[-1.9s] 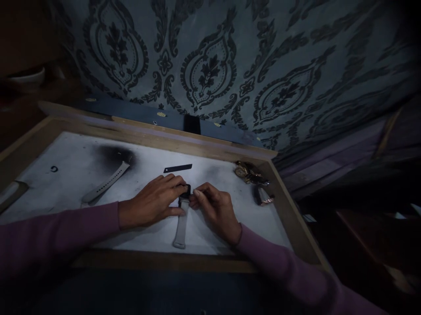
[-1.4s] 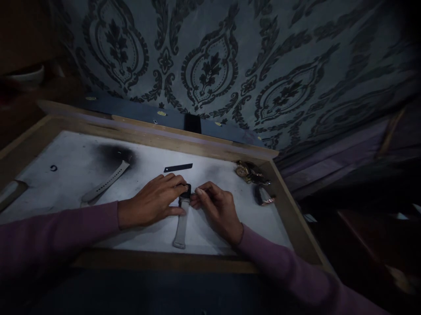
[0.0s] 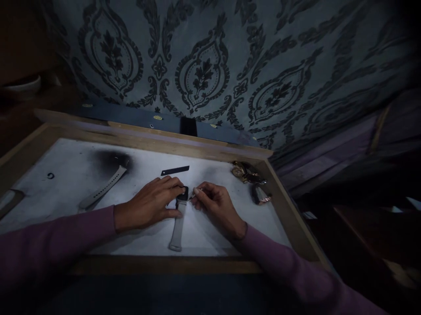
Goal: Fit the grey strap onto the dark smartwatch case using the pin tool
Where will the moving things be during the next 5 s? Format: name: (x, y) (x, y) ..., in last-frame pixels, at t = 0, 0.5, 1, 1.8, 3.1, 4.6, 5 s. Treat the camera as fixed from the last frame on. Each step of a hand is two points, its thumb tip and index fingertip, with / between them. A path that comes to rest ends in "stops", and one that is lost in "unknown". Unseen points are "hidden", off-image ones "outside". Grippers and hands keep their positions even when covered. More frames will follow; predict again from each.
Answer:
dark smartwatch case: (184, 193) (183, 193) (185, 194) (188, 194) (204, 178) (187, 188) (187, 188)
short grey watch strap: (178, 228) (175, 227) (168, 225) (171, 233) (157, 170) (147, 181) (147, 181)
thin metal pin tool: (193, 197) (197, 196) hidden hidden (206, 204) hidden hidden
left hand: (181, 215)/(186, 197) (179, 213)/(188, 195) (175, 212)/(190, 195) (182, 210)/(175, 208) (157, 175)/(160, 174) (160, 216)/(167, 208) (157, 215)/(166, 208)
right hand: (192, 188)/(193, 196) (196, 187)/(198, 195) (195, 192)/(191, 186) (186, 202)/(190, 202) (205, 182)/(203, 182) (201, 206)/(190, 200) (204, 208)/(191, 201)

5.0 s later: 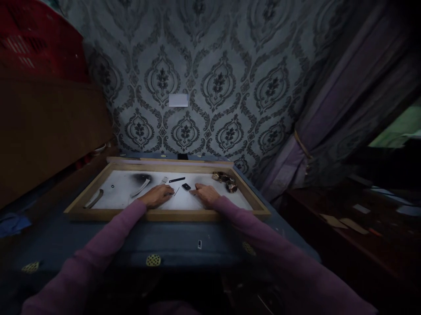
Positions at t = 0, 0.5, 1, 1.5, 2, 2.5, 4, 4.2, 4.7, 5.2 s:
left hand: (171, 196)/(176, 195) (172, 197)/(175, 195) (171, 198)/(175, 195) (171, 196)/(174, 195) (186, 197)/(192, 194) (187, 191)/(192, 192) (190, 189)/(197, 187) (190, 187)/(198, 187) (190, 189)/(196, 188) (190, 189)/(195, 189)
right hand: (197, 194)/(190, 194) (203, 188)/(197, 185) (204, 191)/(198, 189) (206, 194)/(201, 193) (205, 193)/(202, 194) (205, 192)/(201, 193) (204, 186)/(202, 190) stops

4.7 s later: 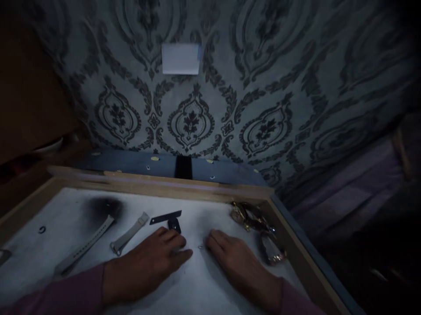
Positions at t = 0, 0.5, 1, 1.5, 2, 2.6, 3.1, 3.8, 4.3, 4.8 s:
thin metal pin tool: (203, 247) (201, 244) (199, 241) (196, 244) hidden hidden (194, 249) hidden hidden hidden
left hand: (178, 258)/(192, 256) (177, 259)/(189, 257) (175, 257)/(188, 256) (175, 256)/(186, 257) (174, 255)/(186, 257) (174, 254)/(186, 258) (174, 254)/(188, 258) (168, 251)/(189, 256) stops
right hand: (212, 247)/(207, 253) (208, 243)/(205, 251) (207, 239)/(205, 247) (205, 247)/(199, 247) (203, 246)/(199, 247) (202, 246)/(197, 246) (202, 247)/(196, 246) (202, 248)/(198, 248) (201, 246)/(196, 248) (201, 249)/(195, 250)

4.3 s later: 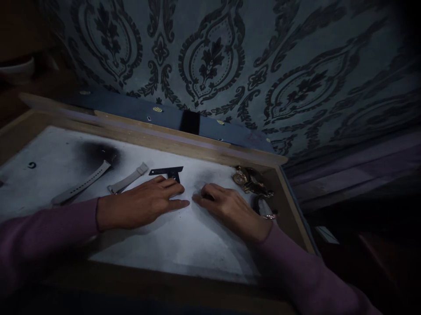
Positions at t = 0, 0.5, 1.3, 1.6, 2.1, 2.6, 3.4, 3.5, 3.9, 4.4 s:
dark smartwatch case: (173, 176) (173, 176) (173, 176) (173, 176) (173, 176) (173, 176) (173, 186) (180, 195) (174, 196) (165, 185)
short grey watch strap: (128, 179) (128, 179) (128, 179) (128, 179) (128, 179) (128, 179) (128, 179) (128, 179) (138, 164) (143, 172)
left hand: (166, 198)/(189, 205) (167, 198)/(192, 205) (177, 197)/(180, 200) (179, 203)/(182, 206) (179, 206)/(178, 215) (168, 181)/(171, 180) (173, 192)/(178, 182) (179, 204)/(183, 189) (133, 173)/(137, 170) (133, 177)/(132, 176)
right hand: (202, 199)/(195, 201) (200, 202)/(194, 202) (199, 202)/(187, 203) (196, 205)/(185, 207) (195, 210)/(183, 214) (203, 194)/(192, 193) (201, 195)/(194, 193) (191, 198)/(183, 199) (170, 189)/(173, 189) (158, 189)/(164, 180)

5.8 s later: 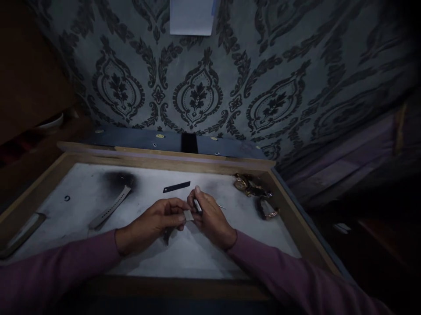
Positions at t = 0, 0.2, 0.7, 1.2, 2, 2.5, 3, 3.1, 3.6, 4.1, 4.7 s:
dark smartwatch case: (197, 205) (196, 206) (192, 215) (192, 215) (192, 219) (193, 223) (192, 225) (191, 224) (195, 217) (195, 219) (194, 216)
short grey watch strap: (172, 227) (172, 229) (173, 230) (176, 229) (185, 224) (187, 227) (186, 231) (185, 228) (189, 221) (189, 221) (186, 219)
left hand: (190, 218)/(190, 212) (189, 217)/(190, 214) (191, 219)/(187, 218) (189, 219)/(184, 218) (194, 220)/(182, 233) (194, 225)/(180, 236) (195, 230)/(181, 241) (195, 229)/(182, 238) (199, 221)/(185, 232) (199, 226)/(184, 236) (198, 222)/(187, 232)
right hand: (193, 184)/(191, 205) (192, 185)/(190, 206) (190, 192)/(189, 211) (189, 193)/(189, 211) (185, 196)/(186, 212) (190, 198)/(189, 214) (191, 202)/(190, 215) (191, 201)/(190, 214) (191, 192)/(190, 206) (195, 193)/(192, 207) (191, 192)/(189, 206)

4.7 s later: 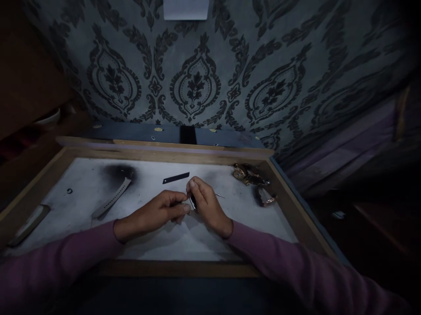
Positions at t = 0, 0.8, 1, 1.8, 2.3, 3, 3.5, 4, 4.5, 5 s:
dark smartwatch case: (193, 202) (193, 202) (196, 197) (187, 193) (180, 199) (184, 194) (182, 190) (183, 187) (178, 196) (184, 205)
short grey watch strap: (186, 207) (188, 207) (189, 200) (172, 189) (162, 194) (192, 181) (192, 185) (206, 184) (192, 202) hidden
long grey watch strap with holes: (113, 199) (113, 199) (113, 199) (113, 199) (113, 199) (113, 199) (120, 187) (133, 207) (141, 212) (166, 200)
left hand: (196, 207)/(187, 217) (196, 208)/(187, 217) (194, 205)/(186, 213) (172, 185)/(169, 191) (168, 178)/(167, 183) (115, 170)/(112, 174) (130, 184)/(130, 177) (163, 183)/(154, 185) (177, 198)/(168, 195) (182, 205)/(179, 203)
right hand: (190, 179)/(189, 194) (190, 180)/(189, 194) (190, 176)/(190, 190) (177, 200)/(174, 185) (168, 208)/(167, 195) (183, 189)/(180, 188) (184, 187)/(185, 187) (186, 186)/(184, 181) (179, 213)/(174, 191) (181, 198)/(178, 208)

